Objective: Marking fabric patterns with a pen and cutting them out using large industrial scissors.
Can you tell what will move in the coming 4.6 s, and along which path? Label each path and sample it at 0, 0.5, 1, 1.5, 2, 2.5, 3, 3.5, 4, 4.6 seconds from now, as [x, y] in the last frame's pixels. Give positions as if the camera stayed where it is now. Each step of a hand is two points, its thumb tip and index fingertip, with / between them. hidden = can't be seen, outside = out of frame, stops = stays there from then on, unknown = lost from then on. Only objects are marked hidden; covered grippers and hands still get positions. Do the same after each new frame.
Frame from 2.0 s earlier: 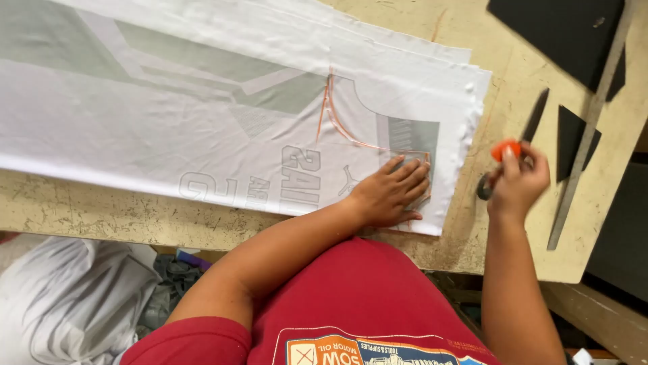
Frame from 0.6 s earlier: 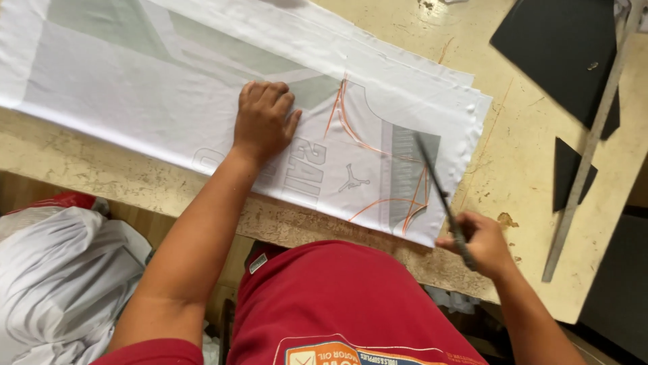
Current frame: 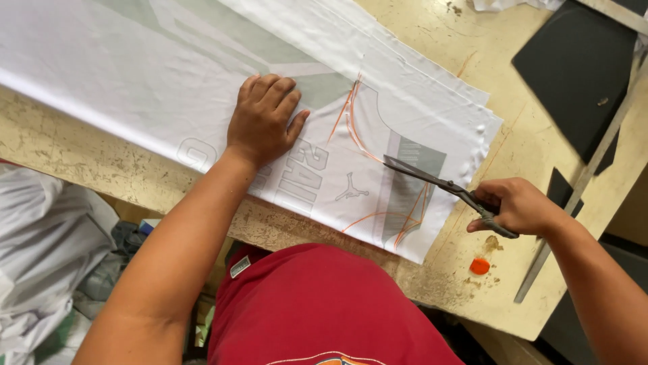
large metal scissors: [453, 189] [399, 180] [379, 178] [373, 179] [371, 177] [362, 180] [350, 179] [341, 148] [340, 145] [384, 151]
left hand: [306, 111]/[297, 96] [313, 116]/[299, 95] [319, 126]/[298, 93] [318, 127]/[298, 93] [317, 129]/[298, 93] [318, 130]/[298, 95] [317, 131]/[297, 95] [316, 130]/[295, 93] [317, 129]/[295, 92] [312, 124]/[296, 86]
right hand: [467, 232]/[489, 212] [407, 226]/[424, 201] [372, 226]/[400, 206] [361, 221]/[387, 209] [356, 219]/[382, 213] [346, 220]/[368, 219] [329, 217]/[351, 222] [314, 183]/[342, 192] [334, 183]/[332, 185] [374, 183]/[384, 186]

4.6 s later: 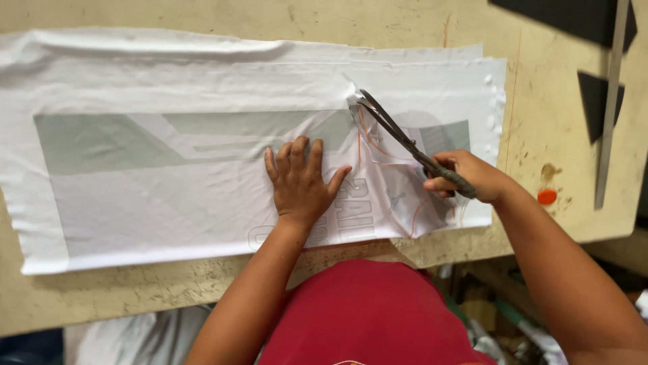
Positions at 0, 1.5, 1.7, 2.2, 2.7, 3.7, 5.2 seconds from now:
large metal scissors: [417, 154] [366, 108] [342, 108] [313, 110] [292, 109] [201, 113] [51, 130]
left hand: [347, 168]/[317, 145] [340, 163]/[320, 142] [338, 164]/[318, 143] [338, 165]/[317, 145] [337, 165]/[317, 143] [333, 169]/[316, 145] [334, 171]/[313, 149]
right hand: [423, 188]/[432, 183] [400, 137]/[406, 116] [372, 138]/[382, 116] [343, 141]/[353, 121] [322, 137]/[332, 118] [242, 142]/[251, 118] [94, 155]/[112, 126]

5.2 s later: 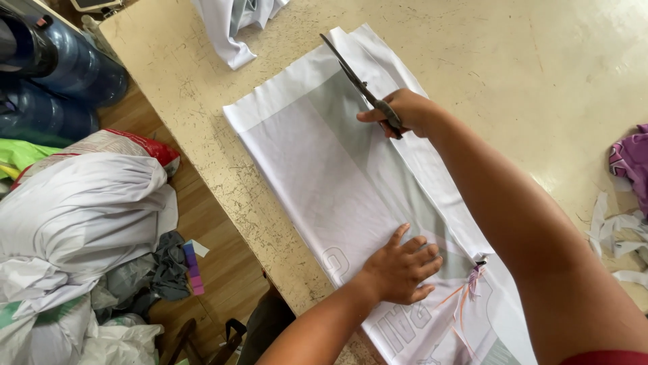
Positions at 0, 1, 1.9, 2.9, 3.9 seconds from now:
large metal scissors: [364, 91] outside outside outside outside
long white fabric strip: [430, 177] [448, 154] [365, 115] outside hidden
left hand: [432, 289]/[438, 261] [464, 259]/[455, 246] [379, 71]/[383, 23] outside [268, 188]/[277, 174]
right hand: [357, 119]/[384, 122] outside outside outside outside

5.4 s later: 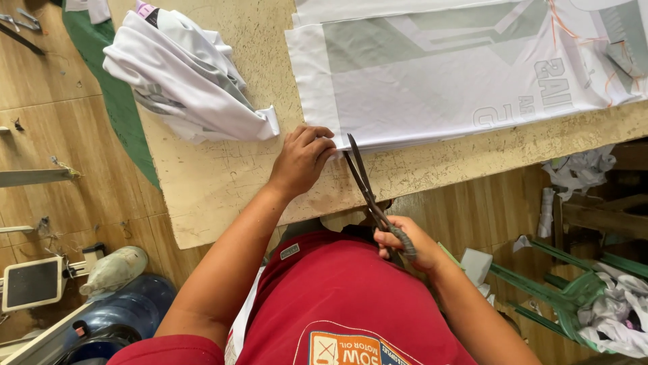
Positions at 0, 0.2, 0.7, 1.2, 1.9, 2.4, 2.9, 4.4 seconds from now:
large metal scissors: [372, 204] [359, 193] [352, 183] [346, 152] [340, 121] [337, 103] [336, 84] [496, 246]
short white fabric strip: [312, 86] [312, 86] [312, 86] [313, 78] [310, 81] [311, 75] [310, 73] [344, 98]
left hand: [333, 148]/[332, 148] [335, 150]/[332, 151] [335, 152]/[332, 152] [338, 150]/[334, 149] [332, 151]/[332, 148] [335, 149]/[332, 147] [337, 147]/[332, 147] [392, 189]/[390, 189]
right hand: [372, 235]/[377, 238] [351, 223]/[356, 225] [339, 221]/[351, 223] [333, 188]/[345, 193] [325, 156]/[338, 160] [324, 126]/[333, 142] [319, 114]/[334, 126] [474, 257]/[471, 263]

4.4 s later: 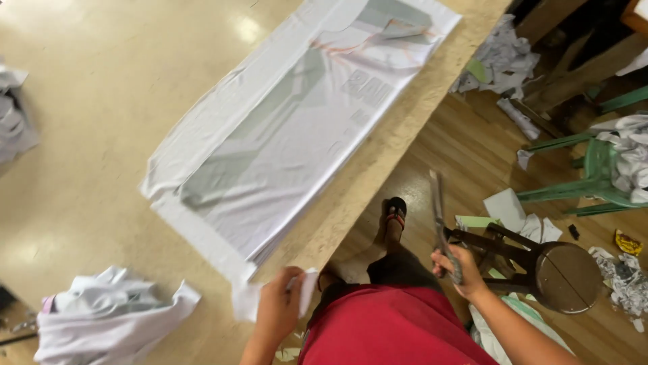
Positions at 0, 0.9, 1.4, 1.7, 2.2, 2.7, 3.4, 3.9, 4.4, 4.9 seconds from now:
large metal scissors: [441, 231] [567, 225] [543, 176] [516, 161] [502, 142] [488, 125] [474, 121] [471, 118] [470, 114] [478, 111]
folded printed jersey fabric: [309, 132] [297, 125] [321, 104] [329, 96] [318, 103] [326, 92] [327, 87] [330, 83] [348, 72] [348, 72]
left hand: [301, 277]/[303, 275] [406, 28]/[397, 21] [399, 31]/[391, 28] [406, 18]/[403, 8] [395, 18]/outside [422, 62]/[414, 60] [415, 62]/[411, 60] [417, 62]/[414, 61] [412, 28]/[397, 11] [422, 26]/[396, 5]
right hand: [432, 255]/[436, 261] [552, 236]/[556, 249] [528, 190]/[533, 199] [505, 179]/[509, 184] [494, 161]/[500, 166] [480, 149]/[486, 151] [470, 143]/[474, 147] [466, 140]/[472, 144] [467, 138]/[472, 143] [471, 138]/[479, 138]

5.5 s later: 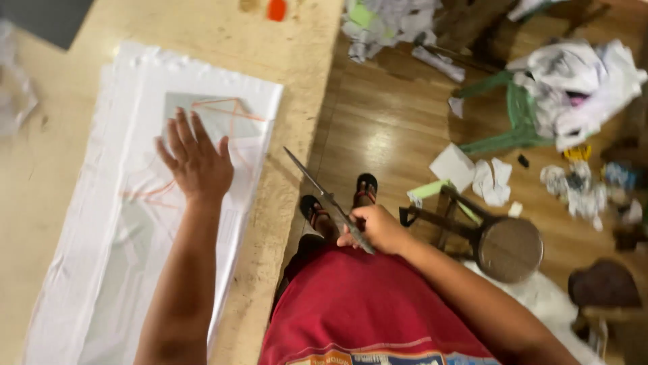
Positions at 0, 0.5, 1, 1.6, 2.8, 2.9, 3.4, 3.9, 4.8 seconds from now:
large metal scissors: [331, 200] [330, 209] [308, 216] [284, 210] [274, 210] [269, 206] [264, 192] [254, 189] [234, 172]
folded printed jersey fabric: [177, 233] [165, 252] [159, 252] [176, 207] stops
left hand: [225, 143]/[195, 122] [252, 199]/[246, 197] [244, 197]/[243, 197] [217, 144]/[208, 115] [210, 144]/[209, 114] stops
right hand: [341, 253]/[349, 242] [340, 241]/[347, 236] [317, 246]/[328, 243] [284, 249]/[301, 244] [267, 252]/[285, 248] [262, 245]/[285, 242] [257, 237]/[277, 232] [245, 239]/[255, 234] [210, 204]/[228, 212]

